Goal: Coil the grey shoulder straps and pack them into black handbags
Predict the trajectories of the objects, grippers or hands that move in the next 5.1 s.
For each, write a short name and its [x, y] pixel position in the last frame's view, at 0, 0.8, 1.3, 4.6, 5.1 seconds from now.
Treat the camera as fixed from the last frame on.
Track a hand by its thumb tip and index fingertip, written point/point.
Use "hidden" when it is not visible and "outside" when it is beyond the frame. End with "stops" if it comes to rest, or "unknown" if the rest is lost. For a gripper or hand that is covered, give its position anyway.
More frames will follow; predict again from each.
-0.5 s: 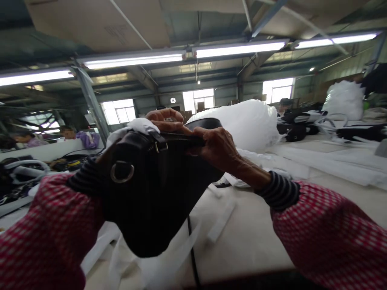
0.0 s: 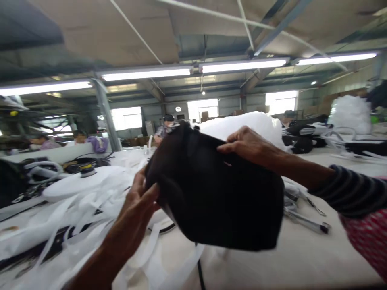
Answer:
black handbag: [216, 192] [184, 238] [184, 237] [180, 225] [180, 226]
left hand: [157, 177]/[155, 161] [173, 184]/[170, 175] unknown
right hand: [220, 150]/[234, 156] [221, 216]/[212, 215] [219, 240]/[230, 254] [234, 191]/[234, 192] [238, 192]/[234, 190]

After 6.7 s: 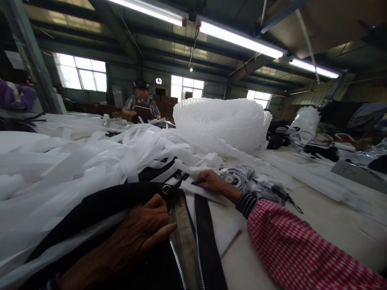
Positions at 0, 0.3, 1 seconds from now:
black handbag: [139, 242] [138, 244] [135, 251]
right hand: [202, 183]/[195, 183] [198, 183]/[196, 178] [194, 176]/[193, 176]

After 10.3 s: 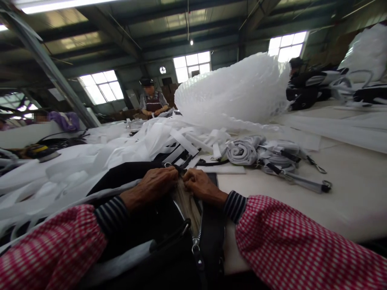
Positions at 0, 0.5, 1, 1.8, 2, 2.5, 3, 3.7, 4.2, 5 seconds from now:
black handbag: [154, 230] [163, 220] [162, 221] [162, 212] [160, 212] [158, 211] [159, 209] [158, 211] [158, 219] [159, 220]
coiled grey shoulder strap: [242, 151] [242, 151] [242, 151] [242, 151] [242, 151] [242, 151] [242, 151] [238, 156] [243, 167] [254, 194]
right hand: [189, 186]/[186, 183] [187, 182]/[185, 178] [202, 184]/[203, 186] [206, 160]/[206, 162] [214, 148]/[213, 150] [213, 148]/[213, 150] [243, 143]/[245, 146] [240, 150]/[240, 150] unknown

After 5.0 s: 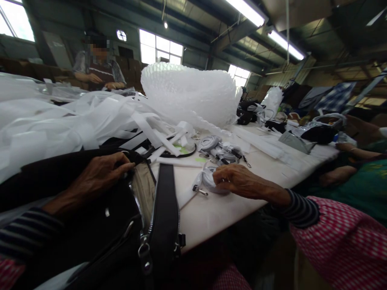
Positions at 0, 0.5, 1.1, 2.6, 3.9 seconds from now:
coiled grey shoulder strap: [214, 180] [210, 182] [204, 174] [200, 178] [115, 172]
right hand: [220, 184]/[222, 188] [209, 185]/[213, 188] [207, 186]/[212, 190] [199, 188]/[193, 183] [152, 174]/[152, 178]

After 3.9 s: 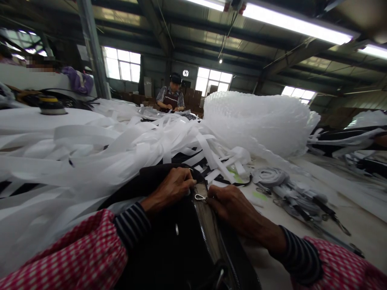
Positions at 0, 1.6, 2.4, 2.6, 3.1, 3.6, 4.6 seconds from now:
black handbag: [178, 235] [184, 223] [178, 242] [178, 239] [178, 232] stops
coiled grey shoulder strap: [207, 198] [208, 194] [205, 202] [205, 201] [218, 196] [217, 195] [213, 197]
left hand: [195, 181]/[192, 187] [200, 189]/[204, 186] [191, 190]/[195, 193] [194, 191]/[195, 195] [214, 178]/[206, 181] [215, 183]/[212, 184] [214, 187]/[210, 193]
right hand: [212, 198]/[211, 203] [209, 192]/[208, 190] [211, 200]/[205, 198] [211, 200]/[205, 199] [219, 181]/[213, 178] [221, 180]/[216, 179] [213, 186]/[212, 191]

